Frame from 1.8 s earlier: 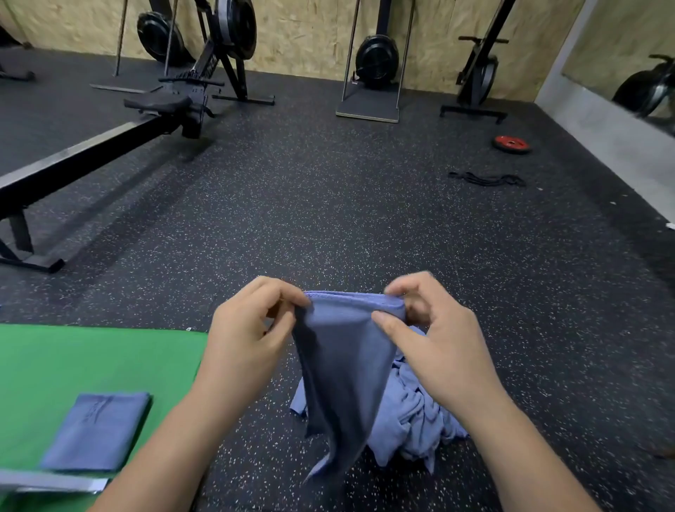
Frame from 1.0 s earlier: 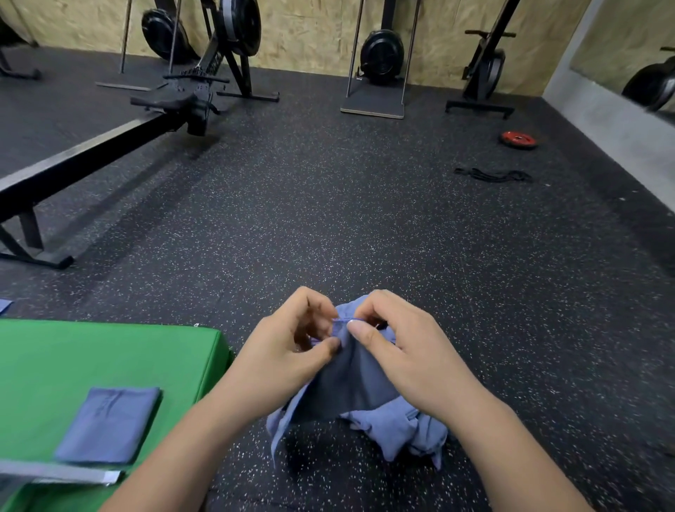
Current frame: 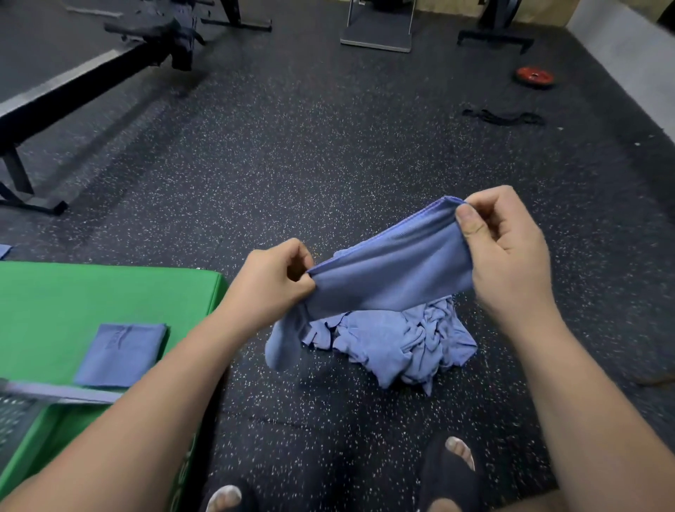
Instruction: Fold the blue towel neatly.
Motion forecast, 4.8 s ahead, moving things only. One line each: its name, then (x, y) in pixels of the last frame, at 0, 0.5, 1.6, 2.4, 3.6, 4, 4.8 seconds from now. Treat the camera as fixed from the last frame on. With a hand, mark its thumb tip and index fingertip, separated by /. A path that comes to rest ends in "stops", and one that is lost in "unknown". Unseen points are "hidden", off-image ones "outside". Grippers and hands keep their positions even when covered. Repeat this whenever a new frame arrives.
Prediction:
blue towel: (385, 272) (378, 277) (360, 272) (373, 279) (382, 264) (376, 263) (374, 265)
left hand: (305, 282)/(308, 272) (308, 257)/(303, 259) (290, 266)/(289, 254) (312, 311)/(355, 291) (320, 292)/(327, 279) (317, 290)/(306, 287) (319, 289)/(310, 280)
right hand: (466, 211)/(462, 218) (453, 212)/(453, 223) (388, 251)/(400, 260) (430, 228)/(437, 238) (438, 226)/(444, 239) (436, 228)/(445, 242) (432, 232)/(443, 246)

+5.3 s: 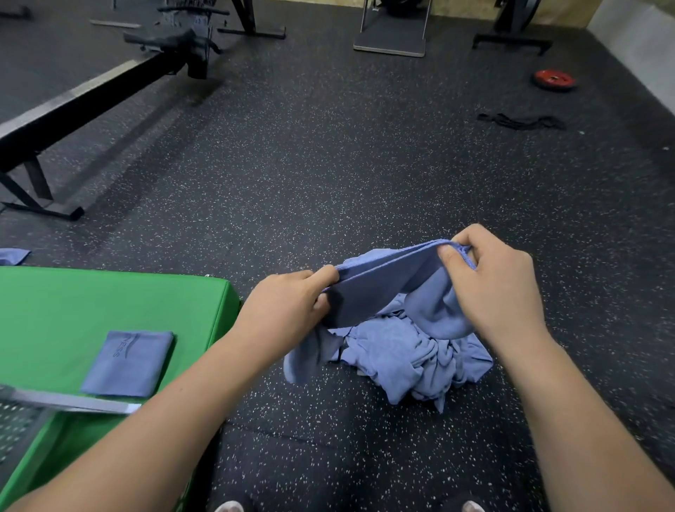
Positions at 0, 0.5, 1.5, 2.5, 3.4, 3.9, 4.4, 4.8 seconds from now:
blue towel: (380, 285) (378, 276) (378, 279) (376, 281) (395, 344) (363, 320) (355, 295) (354, 281)
left hand: (322, 294)/(322, 284) (311, 285)/(299, 289) (272, 299)/(258, 295) (263, 294)/(253, 292) (375, 321)/(366, 307) (320, 326)/(319, 308) (255, 308)/(248, 300) (265, 284)/(261, 276)
right hand: (447, 247)/(458, 262) (447, 248)/(457, 262) (477, 245)/(485, 259) (474, 262)/(484, 275) (370, 305)/(386, 314) (388, 293)/(400, 299) (448, 261)/(459, 272) (467, 256)/(480, 270)

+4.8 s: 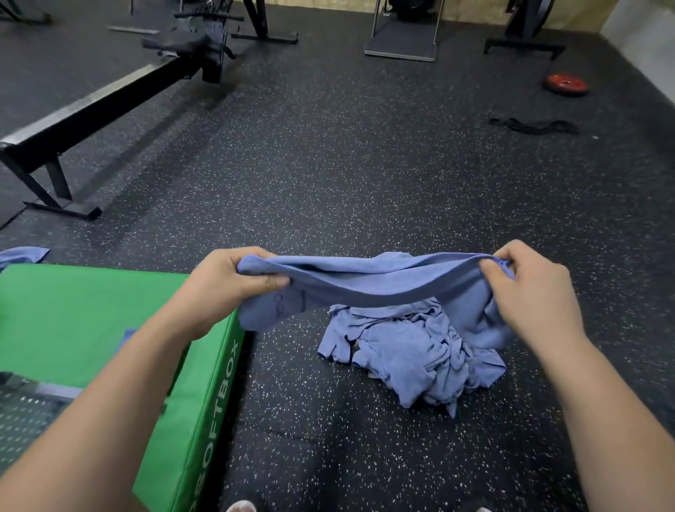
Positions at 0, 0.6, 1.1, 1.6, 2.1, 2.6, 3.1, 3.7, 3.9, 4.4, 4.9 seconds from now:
blue towel: (374, 283) (348, 375) (347, 340) (344, 354) (354, 325) (349, 338) (359, 327) (355, 332) (358, 331) (356, 339) (354, 353)
left hand: (287, 284)/(283, 276) (327, 303)/(317, 279) (330, 281)/(321, 277) (326, 272)/(330, 273) (291, 270)/(319, 265) (331, 269)/(329, 255) (356, 279)/(347, 281) (346, 276)/(350, 269) (342, 278)/(345, 268) (335, 286)/(359, 266) (303, 261)/(295, 262)
right hand: (488, 259)/(500, 273) (356, 307)/(362, 299) (362, 287)/(360, 286) (358, 280)/(360, 292) (375, 261)/(373, 285) (358, 267)/(357, 292) (367, 262)/(370, 275) (362, 278)/(366, 282) (370, 273)/(370, 281) (363, 278)/(365, 284) (377, 281)/(385, 259)

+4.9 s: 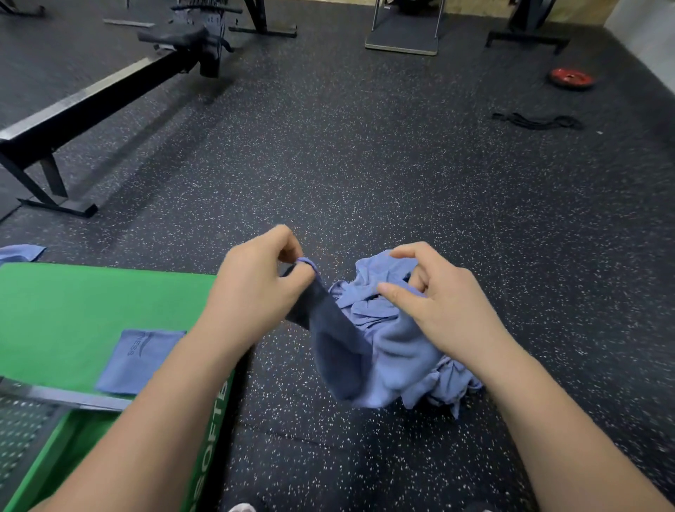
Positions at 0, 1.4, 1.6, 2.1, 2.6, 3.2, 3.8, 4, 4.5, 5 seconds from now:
blue towel: (359, 359) (361, 341) (360, 340) (362, 334) (352, 332) (389, 307) (361, 292) (359, 295) (333, 348) (394, 304)
left hand: (305, 262)/(296, 264) (358, 284)/(355, 288) (357, 280)/(354, 287) (369, 309)/(368, 282) (347, 297)/(361, 274) (349, 301)/(337, 303) (332, 273)/(306, 268) (332, 275)/(320, 264) (361, 315)/(353, 273) (331, 326)/(324, 321)
right hand: (382, 284)/(390, 260) (371, 291)/(363, 272) (370, 293)/(361, 272) (380, 288)/(371, 254) (373, 290)/(377, 288) (404, 264)/(393, 257) (411, 260)/(406, 262) (403, 273)/(398, 264) (355, 295)/(358, 300) (434, 249)/(433, 254)

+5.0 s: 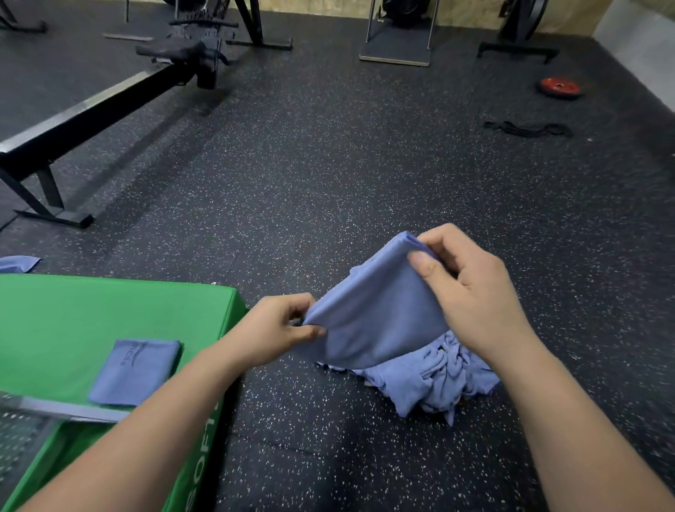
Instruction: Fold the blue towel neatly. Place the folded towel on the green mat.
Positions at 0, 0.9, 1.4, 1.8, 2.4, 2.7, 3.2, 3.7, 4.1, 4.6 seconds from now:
blue towel: (380, 311) (360, 281) (363, 308) (348, 325) (337, 310) (319, 326) (238, 321) (135, 410) (91, 470) (84, 470)
left hand: (319, 334)/(313, 328) (255, 234)/(253, 243) (308, 254)/(293, 265) (344, 284)/(331, 275) (334, 297)/(334, 262) (314, 308)/(328, 280) (222, 291)/(222, 264) (110, 392)/(102, 376) (63, 450)/(62, 445) (103, 423)/(92, 431)
right hand: (415, 256)/(414, 262) (467, 233)/(465, 249) (424, 251)/(428, 265) (359, 287)/(369, 288) (354, 293)/(340, 274) (331, 331)/(348, 252) (273, 312)/(270, 309) (159, 426)/(172, 413) (119, 483)/(132, 468) (148, 468)/(151, 456)

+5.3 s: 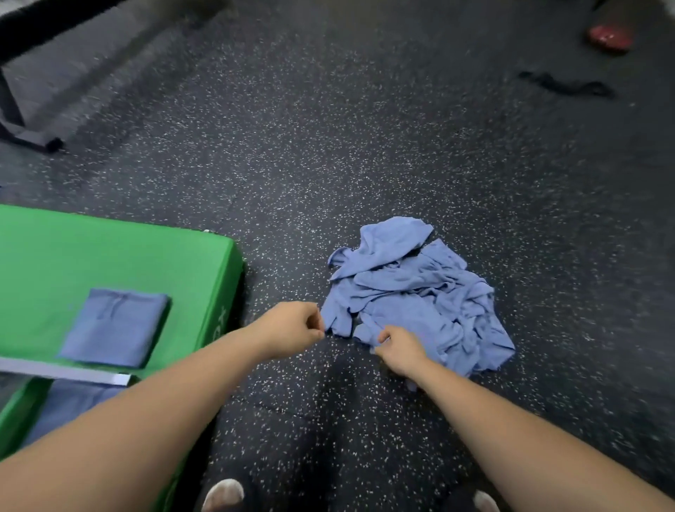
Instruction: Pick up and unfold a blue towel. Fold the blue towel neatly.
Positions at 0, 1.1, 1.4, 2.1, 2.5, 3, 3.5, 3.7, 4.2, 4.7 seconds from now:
blue towel: (401, 320) (422, 330) (442, 338) (468, 331) (528, 338) (509, 306) (474, 311) (494, 292) (528, 285) (528, 257)
left hand: (319, 333)/(317, 333) (414, 308)/(420, 308) (438, 306)/(458, 283) (447, 263)/(454, 257) (534, 289)/(534, 293) (513, 276)/(541, 283) (527, 236)/(483, 267) (512, 256)/(472, 271) (407, 268)/(396, 279) (389, 186)/(382, 211)
right hand: (378, 350)/(381, 349) (436, 354)/(441, 358) (457, 294)/(447, 294) (543, 309)/(566, 320) (570, 246)/(575, 268) (575, 249)/(597, 231) (519, 252)/(520, 269) (562, 223)/(559, 252) outside outside

